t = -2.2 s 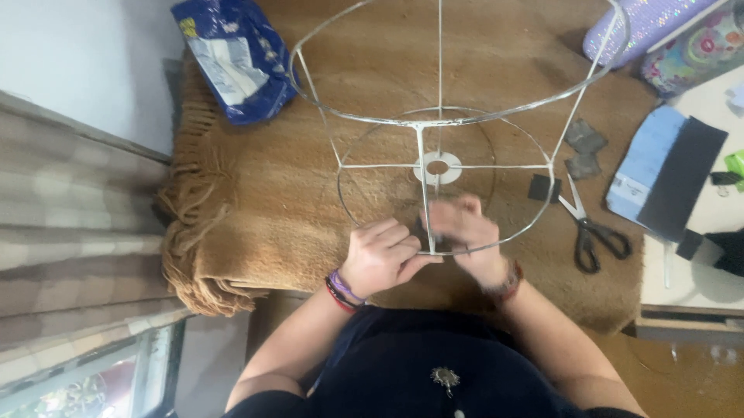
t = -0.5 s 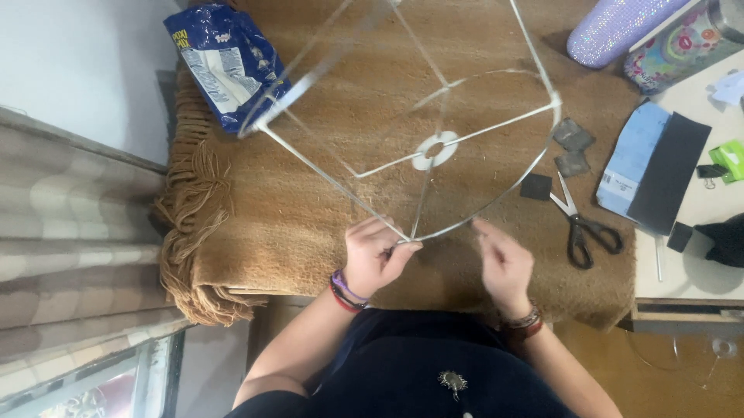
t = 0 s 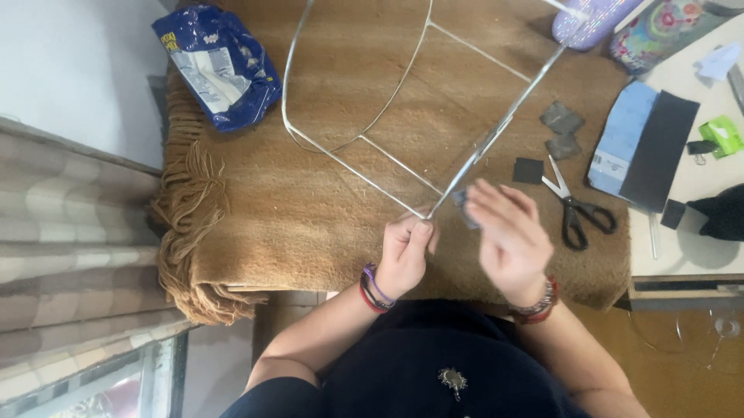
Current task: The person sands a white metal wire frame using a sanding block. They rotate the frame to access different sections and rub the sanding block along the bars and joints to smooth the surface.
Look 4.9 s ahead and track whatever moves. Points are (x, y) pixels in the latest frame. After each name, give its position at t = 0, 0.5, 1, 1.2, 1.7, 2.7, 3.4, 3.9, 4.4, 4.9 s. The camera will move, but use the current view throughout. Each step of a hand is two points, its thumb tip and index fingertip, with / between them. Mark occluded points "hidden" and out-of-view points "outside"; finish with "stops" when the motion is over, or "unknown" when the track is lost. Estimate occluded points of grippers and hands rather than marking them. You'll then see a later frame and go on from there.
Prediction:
white wire lampshade frame: (413, 93) (421, 87) (425, 84) (426, 87) (433, 71) (422, 94) (417, 105) stops
small folded gray sandpaper piece: (465, 207) (433, 200) (433, 195) (432, 193) (502, 173) (551, 203) (527, 182) (481, 202) stops
left hand: (426, 213)/(431, 251) (425, 209)/(428, 247) (430, 208)/(430, 246) (429, 208)/(431, 246) (449, 208)/(441, 204) (467, 194)/(465, 187) (481, 198)/(474, 197) (467, 198)/(471, 192) (464, 201)/(470, 195) (463, 207)/(470, 199)
right hand: (484, 215)/(463, 208) (456, 218)/(428, 206) (454, 212)/(428, 199) (454, 209)/(428, 197) (525, 186)/(498, 174) (531, 207)/(543, 202) (519, 185)/(534, 169) (506, 205)/(501, 192) (511, 200)/(501, 189) (505, 200)/(498, 189)

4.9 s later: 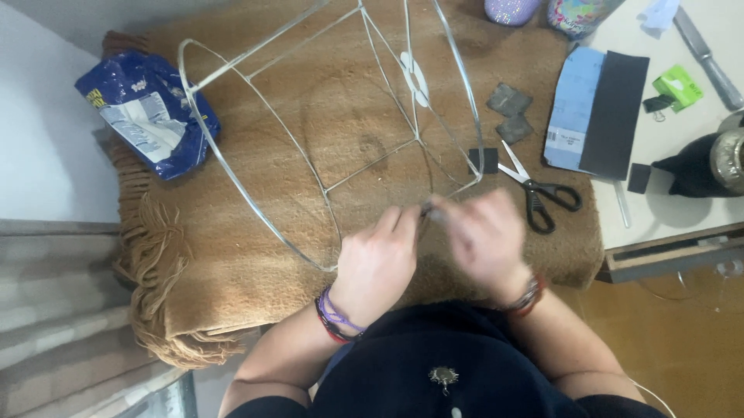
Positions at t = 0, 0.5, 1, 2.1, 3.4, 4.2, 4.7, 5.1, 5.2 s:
white wire lampshade frame: (339, 125) (320, 115) (358, 137) (404, 158) (358, 131) (369, 136) (297, 150) (339, 120) (329, 134)
small folded gray sandpaper piece: (430, 210) (537, 184) (548, 210) (506, 236) (584, 183) (493, 189) (414, 222) (486, 147) (496, 129)
left hand: (409, 223)/(415, 213) (379, 193)/(394, 175) (371, 250)/(383, 234) (326, 237)/(341, 247) (273, 196)/(274, 181) (272, 134)/(281, 121) (163, 231)/(199, 204) (247, 224)/(274, 220) (232, 242)/(275, 227)
right hand: (450, 208)/(440, 198) (535, 185)/(537, 164) (545, 218)/(535, 217) (498, 238)/(498, 230) (574, 196)/(573, 202) (486, 205)/(484, 197) (413, 233)/(396, 232) (485, 160)/(478, 149) (494, 146)/(486, 134)

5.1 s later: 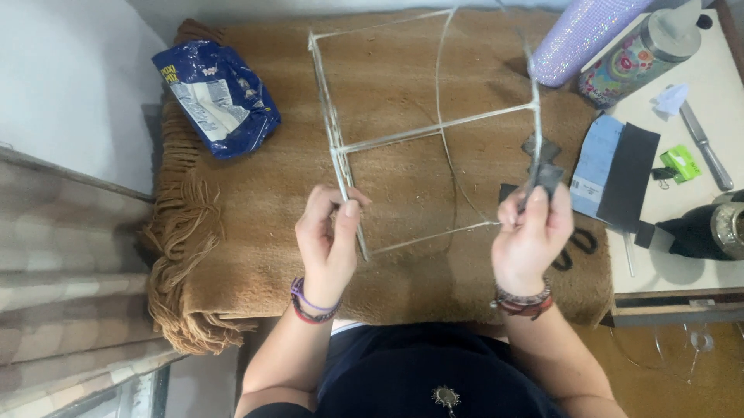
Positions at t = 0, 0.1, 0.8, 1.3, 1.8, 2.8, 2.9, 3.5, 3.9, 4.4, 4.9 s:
white wire lampshade frame: (432, 130) (427, 138) (447, 152) (501, 163) (492, 131) (504, 158) (502, 158) (481, 147) (475, 146) (476, 151) (476, 132)
small folded gray sandpaper piece: (544, 179) (561, 163) (637, 117) (656, 242) (583, 259) (408, 188) (401, 187) hidden hidden hidden (344, 193)
left hand: (348, 201)/(365, 204) (344, 211)/(369, 209) (315, 130)/(300, 161) (354, 170)/(353, 195) (349, 189)/(365, 213) (380, 236)/(385, 239) (380, 234)/(381, 239) (338, 204)/(365, 194) (336, 206)/(361, 201) (341, 213)/(365, 211) (350, 211)/(373, 206)
right hand: (540, 190)/(538, 179) (556, 177)/(551, 166) (633, 133)/(619, 117) (650, 246)/(633, 258) (586, 264)/(578, 257) (408, 194)/(403, 184) (401, 195)/(397, 186) (366, 188)/(349, 184) (363, 188)/(345, 184) (376, 218)/(355, 213) (365, 204)/(346, 202)

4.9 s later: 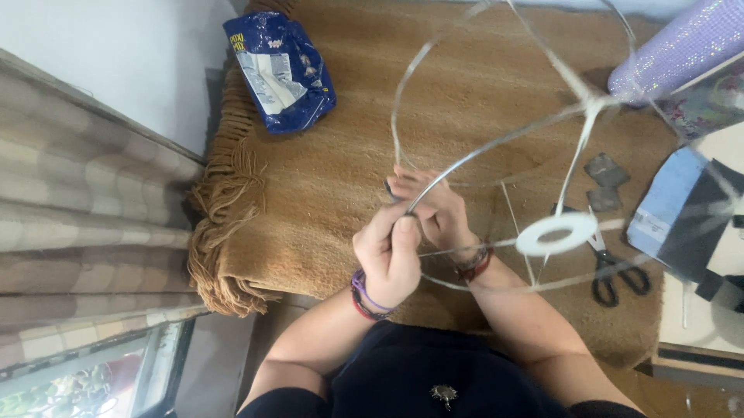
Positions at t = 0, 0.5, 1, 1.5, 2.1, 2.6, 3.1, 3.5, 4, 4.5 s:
white wire lampshade frame: (556, 151) (522, 99) (573, 138) (425, 136) (425, 135) (420, 132) (418, 129) (424, 123) (552, 168) (543, 169)
small folded gray sandpaper piece: (392, 189) (488, 189) (499, 268) (565, 218) (478, 218) (501, 182) (508, 178) (473, 216) (502, 217) (470, 243)
left hand: (401, 212)/(425, 211) (384, 180)/(351, 135) (426, 153)/(431, 181) (461, 259)/(464, 285) (459, 258)/(460, 287) (445, 254)/(449, 283) (437, 252)/(441, 282) (440, 254)/(443, 283) (501, 297)/(478, 290) (505, 304)/(479, 294)
right hand: (412, 204)/(392, 199) (479, 196)/(482, 181) (503, 264)/(492, 259) (570, 228)/(563, 211) (495, 225)/(479, 215) (514, 203)/(495, 191) (543, 193)/(516, 183) (489, 222)/(479, 216) (517, 230)/(501, 215) (489, 259)/(475, 246)

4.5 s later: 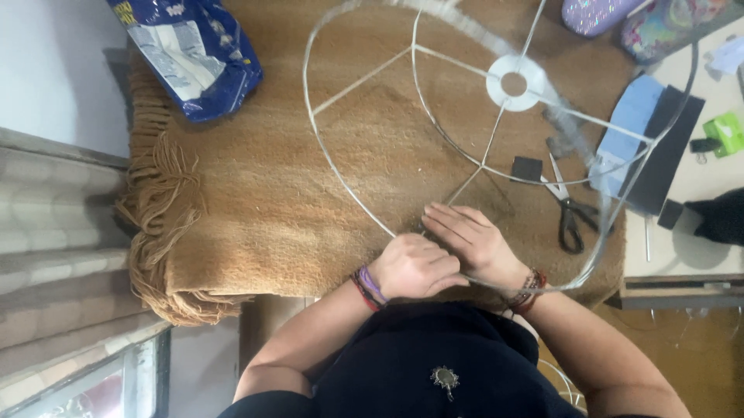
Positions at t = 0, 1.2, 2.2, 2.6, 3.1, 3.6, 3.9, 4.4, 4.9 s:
white wire lampshade frame: (494, 128) (482, 117) (402, 75) (355, 71) (348, 52) (336, 52) (338, 53) (342, 57) (347, 57)
small folded gray sandpaper piece: (428, 217) (455, 182) (415, 192) (443, 145) (432, 140) (438, 133) (430, 146) (412, 176) (410, 177)
left hand: (469, 278)/(443, 270) (469, 272)/(446, 268) (431, 221)/(425, 249) (396, 201)/(409, 234) (382, 190)/(410, 221) (371, 180)/(399, 212) (375, 181)/(402, 215) (381, 192)/(404, 222) (391, 193)/(405, 228)
right hand: (450, 232)/(434, 219) (470, 207)/(446, 190) (436, 215)/(411, 200) (452, 167)/(438, 152) (457, 168)/(446, 142) (463, 153)/(443, 137) (440, 180)/(423, 160) (443, 184)/(420, 174) (435, 200)/(416, 191)

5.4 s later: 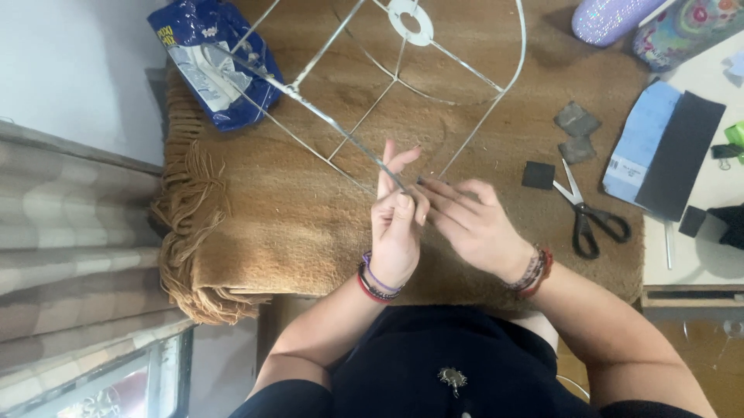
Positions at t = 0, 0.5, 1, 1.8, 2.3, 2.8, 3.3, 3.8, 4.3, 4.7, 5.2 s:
white wire lampshade frame: (366, 72) (421, 98) (491, 140) (529, 146) (471, 121) (466, 132) (473, 149) (487, 149) (491, 150) stops
small folded gray sandpaper piece: (421, 183) (469, 162) (475, 188) (472, 188) (450, 200) (461, 253) (410, 207) (363, 165) (366, 165) (370, 169) (363, 196)
left hand: (408, 198)/(425, 227) (464, 242)/(462, 235) (419, 228)/(433, 226) (374, 155)/(396, 166) (291, 156)/(316, 192) (330, 177)/(337, 211) (355, 203)/(352, 232) (362, 216)/(353, 243) (363, 225)/(352, 252) stops
right hand: (455, 202)/(436, 199) (499, 176)/(472, 166) (490, 195)/(469, 189) (492, 197)/(475, 188) (470, 200)/(456, 191) (492, 256)/(465, 247) (373, 218)/(362, 215) (378, 183)/(364, 178) (382, 178)/(365, 176) (388, 178)/(368, 176) (378, 199)/(366, 198)

